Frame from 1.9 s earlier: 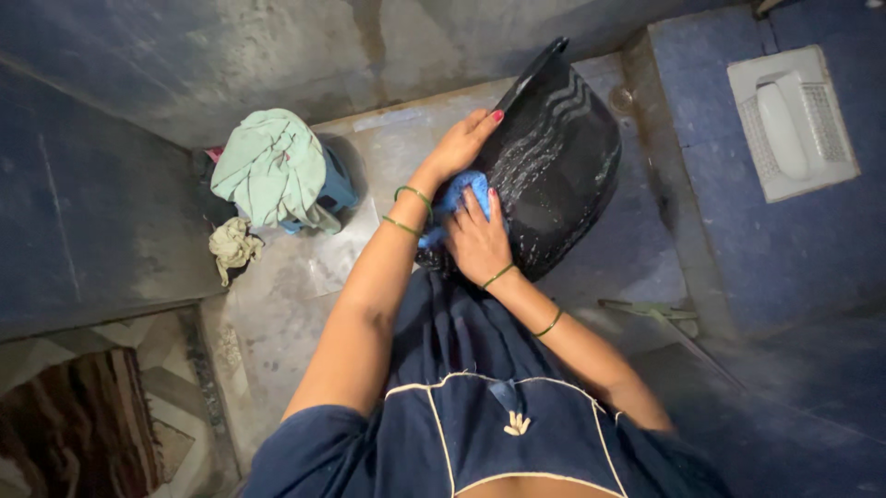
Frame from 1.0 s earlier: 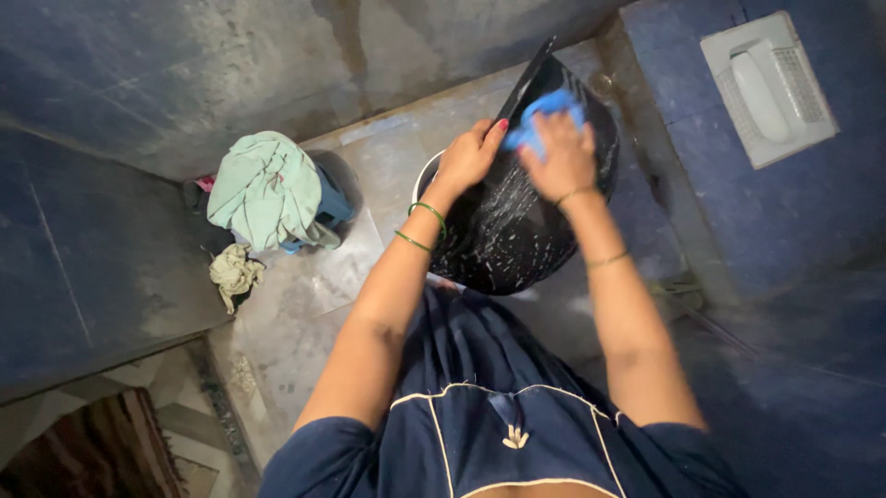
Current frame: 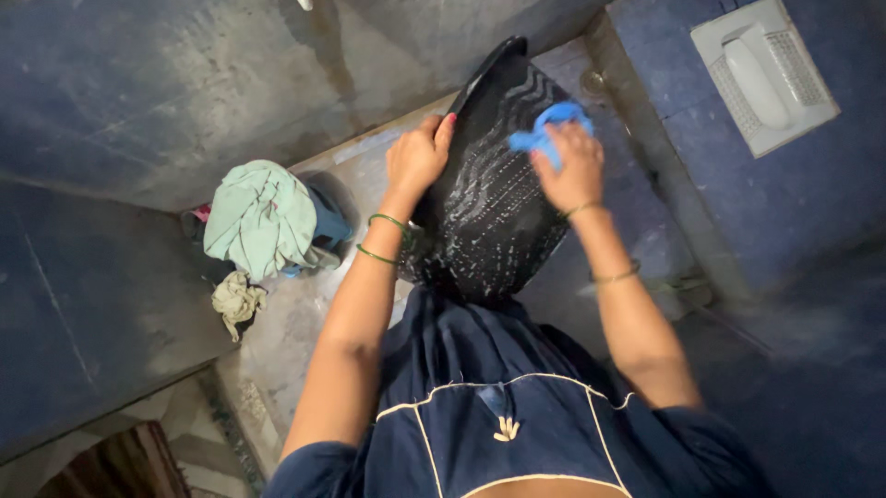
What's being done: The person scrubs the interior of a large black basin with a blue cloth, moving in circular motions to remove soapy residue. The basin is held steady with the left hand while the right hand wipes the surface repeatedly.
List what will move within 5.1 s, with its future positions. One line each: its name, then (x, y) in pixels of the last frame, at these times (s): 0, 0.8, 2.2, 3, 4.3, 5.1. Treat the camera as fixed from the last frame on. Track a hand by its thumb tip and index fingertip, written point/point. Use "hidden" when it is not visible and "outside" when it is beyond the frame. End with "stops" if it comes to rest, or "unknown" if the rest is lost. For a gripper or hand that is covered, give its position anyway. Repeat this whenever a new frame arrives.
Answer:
blue scrubbing cloth: (556, 125) (509, 130) (494, 97) (513, 116) (506, 122) (532, 123)
left hand: (452, 120)/(443, 125) (435, 120)/(428, 134) (446, 126)/(443, 132) (442, 125)/(439, 134) (429, 129)/(426, 143) (448, 145)/(427, 145)
right hand: (533, 153)/(547, 122) (487, 172)/(496, 137) (469, 133)/(481, 97) (492, 149)/(505, 112) (483, 162)/(494, 125) (508, 158)/(521, 127)

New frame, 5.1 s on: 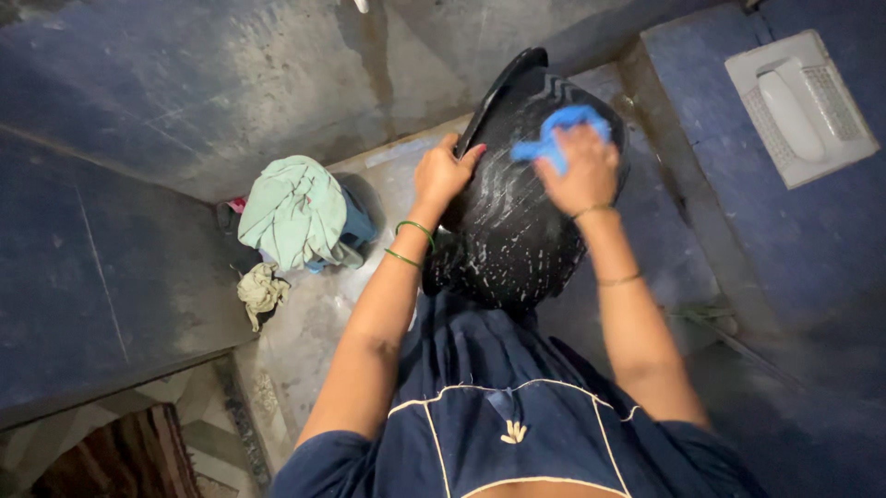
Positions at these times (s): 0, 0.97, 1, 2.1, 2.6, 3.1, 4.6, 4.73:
large black plastic basin: (523, 184) (510, 172) (510, 172) (523, 173) (521, 173) (515, 176) (511, 158) (518, 154)
blue scrubbing cloth: (568, 131) (596, 121) (587, 127) (503, 150) (509, 149) (569, 141) (538, 144) (477, 178)
left hand: (483, 148)/(462, 148) (440, 139)/(427, 140) (439, 139)/(426, 140) (447, 155)/(440, 151) (446, 154)/(439, 154) (459, 145)/(442, 141) (435, 128)/(435, 141) (444, 128)/(447, 142)
right hand: (541, 165)/(557, 135) (565, 139)/(594, 114) (558, 144)/(588, 112) (488, 195)/(492, 155) (495, 194)/(500, 160) (530, 171)/(558, 131) (505, 184)/(519, 146) (471, 217)/(471, 191)

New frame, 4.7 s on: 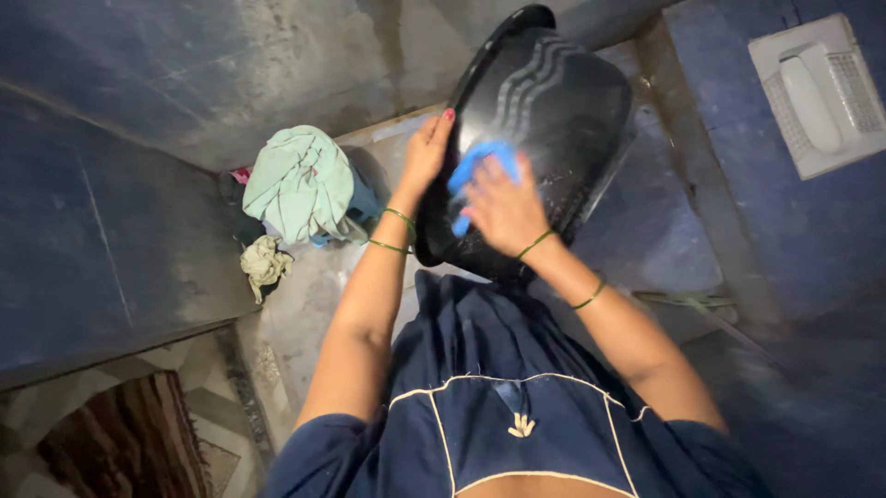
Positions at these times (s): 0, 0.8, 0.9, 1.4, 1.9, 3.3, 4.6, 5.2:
blue scrubbing cloth: (480, 169) (463, 169) (467, 163) (474, 131) (539, 71) (524, 66) (516, 153) (496, 193)
left hand: (448, 115)/(450, 129) (456, 124)/(462, 138) (457, 128)/(462, 142) (452, 129)/(459, 137) (450, 135)/(456, 147) (455, 142)/(458, 153) (460, 138)/(452, 146) (461, 137)/(449, 148)
right hand: (472, 209)/(473, 182) (449, 208)/(453, 191) (453, 204)/(460, 191) (460, 177)/(465, 156) (516, 89)/(521, 67) (498, 91)/(507, 71) (496, 197)/(505, 166) (479, 232)/(485, 203)

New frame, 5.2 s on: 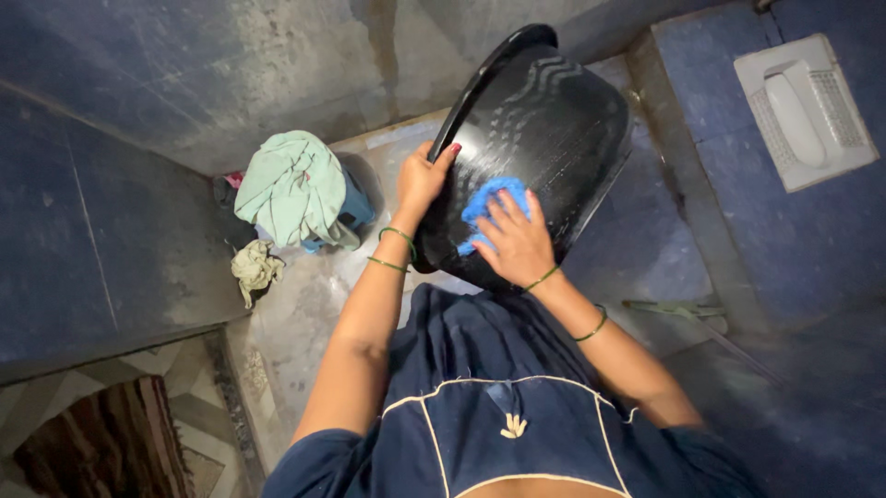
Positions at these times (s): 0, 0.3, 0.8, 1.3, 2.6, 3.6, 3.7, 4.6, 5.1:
large black plastic basin: (526, 159) (520, 167) (509, 153) (510, 152) (509, 157) (516, 162) (515, 162) (515, 164) (529, 168)
blue scrubbing cloth: (491, 203) (589, 116) (527, 197) (599, 124) (588, 113) (557, 159) (544, 203) (546, 163) (576, 161)
left hand: (458, 147)/(446, 157) (465, 154)/(443, 129) (513, 145)/(510, 108) (524, 161)/(511, 115) (516, 158)/(501, 116) (512, 156)/(506, 125) (511, 156)/(505, 125) (512, 166)/(504, 131) (539, 178)/(537, 142)
right hand: (475, 242)/(481, 213) (564, 139)/(578, 115) (500, 223)/(524, 191) (579, 135)/(609, 121) (569, 130)/(590, 105) (532, 193)/(547, 162) (515, 231)/(530, 201) (535, 189)/(541, 172) (560, 191)/(564, 170)

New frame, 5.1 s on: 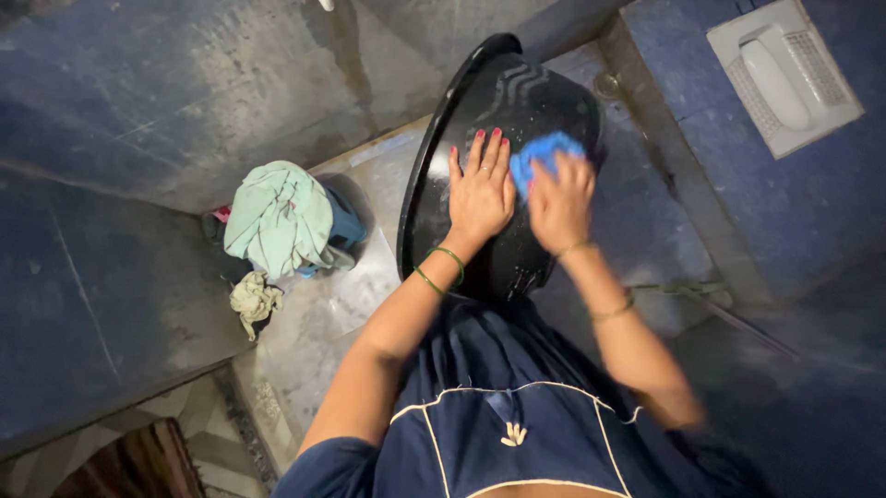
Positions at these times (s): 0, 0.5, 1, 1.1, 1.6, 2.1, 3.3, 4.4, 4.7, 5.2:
large black plastic basin: (498, 169) (503, 172) (507, 164) (515, 163) (508, 177) (505, 188) (502, 187) (505, 174) (508, 167) (512, 173)
blue scrubbing cloth: (544, 156) (518, 180) (526, 183) (540, 159) (476, 162) (522, 109) (501, 115) (481, 151) (442, 176) (463, 167)
left hand: (509, 178)/(503, 142) (469, 93)/(440, 67) (448, 142)/(432, 157) (445, 176)/(433, 189) (475, 124)/(463, 139) (475, 138)/(468, 151) (457, 142)/(447, 152) (445, 130)/(442, 153) (448, 131)/(450, 145) (453, 135)/(450, 150)
right hand: (532, 187)/(533, 166) (500, 211)/(505, 189) (507, 211)/(513, 187) (518, 190)/(526, 165) (450, 206)/(460, 179) (501, 135)/(512, 111) (478, 146)/(489, 120) (468, 194)/(474, 165) (437, 224)/(441, 200) (448, 213)/(456, 188)

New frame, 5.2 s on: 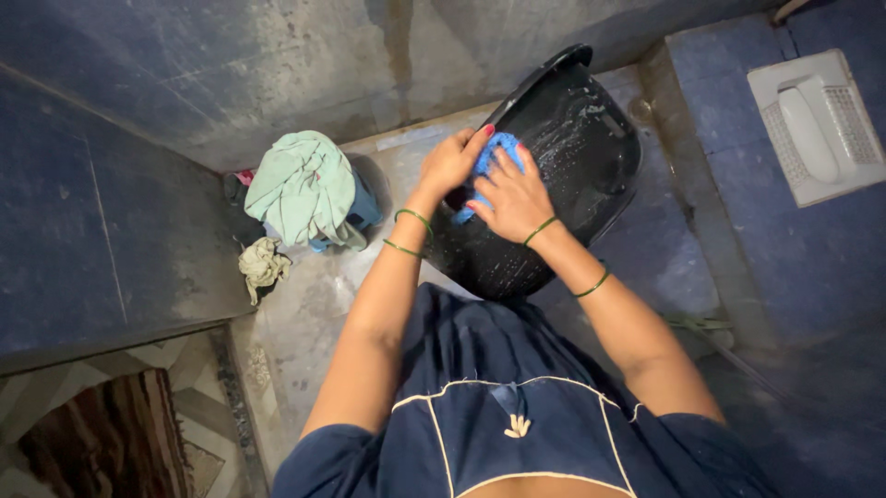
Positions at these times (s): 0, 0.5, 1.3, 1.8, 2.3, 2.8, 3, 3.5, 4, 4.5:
large black plastic basin: (537, 177) (523, 180) (518, 175) (522, 182) (526, 177) (516, 170) (513, 169) (512, 159) stops
blue scrubbing cloth: (491, 163) (591, 115) (580, 128) (547, 112) (476, 154) (561, 140) (492, 213) (549, 169) (496, 208) (598, 144)
left hand: (486, 130)/(479, 146) (476, 128)/(463, 139) (468, 123)/(457, 132) (467, 126)/(455, 141) (467, 125)/(459, 143) (457, 119)/(445, 139) (453, 118)/(439, 137) (444, 108)/(430, 123) (512, 160)/(515, 127) (523, 159)/(517, 117)
right hand: (470, 206)/(481, 183) (573, 127)/(585, 106) (555, 147)/(567, 124) (524, 138)/(536, 110) (454, 201)/(463, 170) (531, 164)/(549, 136) (472, 246)/(480, 219) (520, 198)/(538, 169) (474, 244)/(482, 220) (581, 145)/(606, 128)

